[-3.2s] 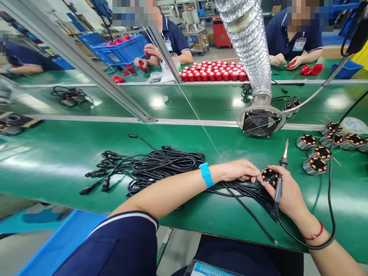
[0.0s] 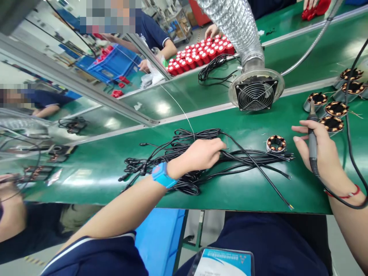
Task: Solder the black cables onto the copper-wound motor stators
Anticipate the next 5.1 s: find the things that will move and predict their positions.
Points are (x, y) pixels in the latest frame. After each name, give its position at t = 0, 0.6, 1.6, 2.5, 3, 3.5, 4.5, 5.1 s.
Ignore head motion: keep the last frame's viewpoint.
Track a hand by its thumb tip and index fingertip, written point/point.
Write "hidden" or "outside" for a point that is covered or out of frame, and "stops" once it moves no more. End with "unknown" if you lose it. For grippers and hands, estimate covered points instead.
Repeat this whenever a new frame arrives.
soldering iron: (312, 138) (313, 137) (340, 138) (337, 141) (307, 147) (296, 138) (289, 145) (297, 158)
coiled black cable: (201, 144) (206, 148) (194, 145) (181, 143) (189, 141) (184, 137) (184, 134) (188, 136)
left hand: (218, 152)/(224, 150) (231, 166)/(237, 166) (195, 138)/(208, 131) (177, 136)/(181, 129) (273, 170)/(269, 170) (268, 152)/(257, 151) (270, 146)/(264, 157) (257, 137)/(258, 142)
right hand: (294, 139)/(299, 123) (296, 138)/(299, 122) (317, 132)/(324, 116) (316, 133)/(322, 117) (290, 146)/(291, 132) (273, 139)/(280, 120) (269, 150)/(275, 133) (282, 158)/(286, 149)

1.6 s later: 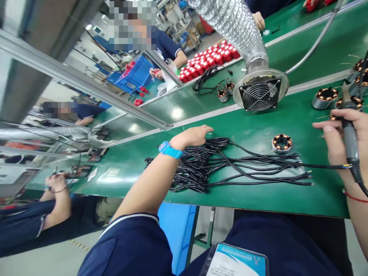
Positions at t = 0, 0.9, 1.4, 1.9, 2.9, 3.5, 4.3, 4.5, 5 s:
soldering iron: (350, 134) (347, 138) (313, 145) (300, 136) (292, 143) (301, 156) (294, 158) (293, 158) (292, 155)
coiled black cable: (202, 146) (191, 144) (197, 142) (193, 139) (192, 136) (196, 138) stops
left hand: (203, 139)/(215, 132) (187, 137)/(190, 131) (278, 169)/(275, 170) (271, 151)/(261, 150) (272, 145)/(268, 155) (261, 137)/(263, 141) stops
right hand: (324, 129)/(331, 112) (322, 130)/(329, 113) (295, 144)/(296, 130) (276, 137)/(283, 119) (273, 149)/(277, 131) (287, 157)/(289, 148) (283, 159)/(284, 153) (283, 159)/(283, 152) (281, 157)/(282, 149)

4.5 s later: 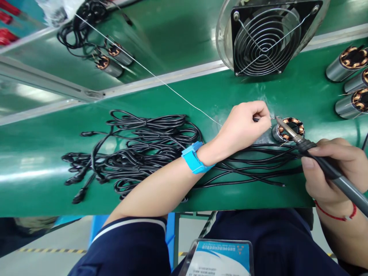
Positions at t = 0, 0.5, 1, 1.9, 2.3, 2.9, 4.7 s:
soldering iron: (320, 161) (321, 158) (319, 152) (317, 127) (341, 146) (325, 177) (336, 163)
coiled black cable: (155, 125) (156, 125) (153, 126) (146, 128) (150, 127) (157, 128) (159, 129)
left hand: (262, 120)/(264, 127) (263, 119)/(264, 126) (264, 119)/(265, 125) (273, 127)/(270, 133) (263, 131)/(263, 136) stops
right hand: (298, 158)/(307, 151) (298, 155)/(307, 148) (296, 150)/(316, 129) (280, 129)/(299, 99) (311, 139)/(333, 111) (301, 172)/(310, 168) (306, 149)/(329, 120)

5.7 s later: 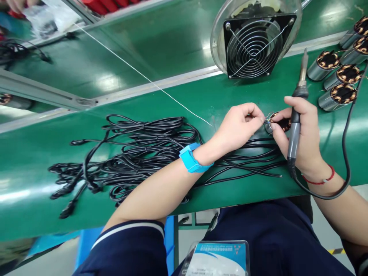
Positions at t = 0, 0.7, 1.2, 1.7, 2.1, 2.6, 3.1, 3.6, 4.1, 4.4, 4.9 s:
soldering iron: (296, 119) (300, 122) (287, 122) (311, 158) (312, 161) (310, 161) (310, 155) (310, 163) (306, 147) (307, 136) (296, 134)
coiled black cable: (152, 126) (149, 127) (152, 128) (158, 128) (162, 128) (163, 127) (163, 127) (164, 128) (165, 127) (164, 127) (158, 127)
thin silver solder wire: (151, 82) (166, 72) (168, 84) stops
right hand: (271, 125)/(281, 100) (274, 126)/(287, 98) (269, 123)/(271, 101) (291, 156)/(300, 146) (294, 159)/(302, 151) (292, 161)/(297, 154) (294, 154)/(302, 145) (291, 161)/(297, 156) (287, 149)/(304, 127) (283, 133)/(280, 110) (276, 134)/(275, 111)

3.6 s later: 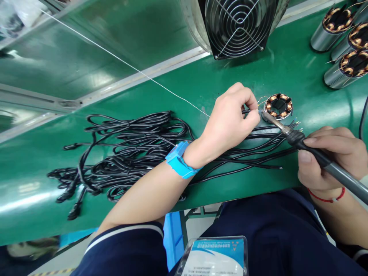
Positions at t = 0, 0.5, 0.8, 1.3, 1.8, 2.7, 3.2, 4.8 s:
soldering iron: (315, 154) (311, 134) (312, 121) (299, 119) (289, 104) (289, 108) (310, 96) hidden
copper-wound motor stator: (278, 108) (278, 108) (276, 109) (274, 109) (273, 109) (273, 114) (250, 99) (192, 66)
coiled black cable: hidden hidden hidden hidden hidden hidden (128, 154) (145, 153)
left hand: (251, 109)/(251, 116) (250, 110)/(252, 116) (252, 109)/(253, 115) (250, 111)/(254, 115) (251, 104)/(250, 108) (262, 105)/(260, 116) (225, 74)/(229, 83) (176, 146)/(183, 150)
right hand: (293, 152)/(300, 147) (288, 138)/(308, 110) (282, 119)/(276, 90) (274, 122)/(272, 93) (268, 114)/(265, 88) (269, 112)/(266, 95) (285, 98)/(287, 75) (323, 80)/(332, 57)

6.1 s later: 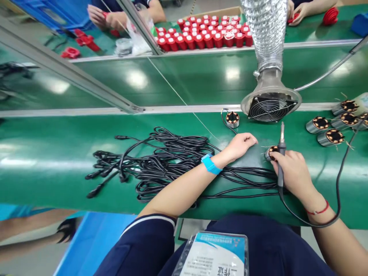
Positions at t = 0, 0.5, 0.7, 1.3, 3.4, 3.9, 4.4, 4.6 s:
soldering iron: (281, 156) (280, 157) (284, 154) (288, 153) hidden hidden hidden (322, 161)
copper-wound motor stator: (273, 154) (270, 157) (273, 156) (276, 155) (280, 153) stops
coiled black cable: (175, 156) (175, 156) (175, 156) (175, 156) (183, 162) (184, 169) (177, 163) (178, 155)
thin silver solder wire: (187, 105) (197, 111) (204, 107) (203, 108) (208, 101) stops
left hand: (257, 140)/(257, 145) (271, 146)/(266, 152) (267, 154)/(261, 156) (269, 159)/(265, 165) (231, 166)/(235, 168) (222, 163)/(223, 167) (275, 161)/(275, 165) (274, 154)/(274, 157)
right hand: (273, 162)/(269, 155) (264, 162)/(268, 148) (266, 161)/(270, 148) (268, 159)/(275, 146) unknown

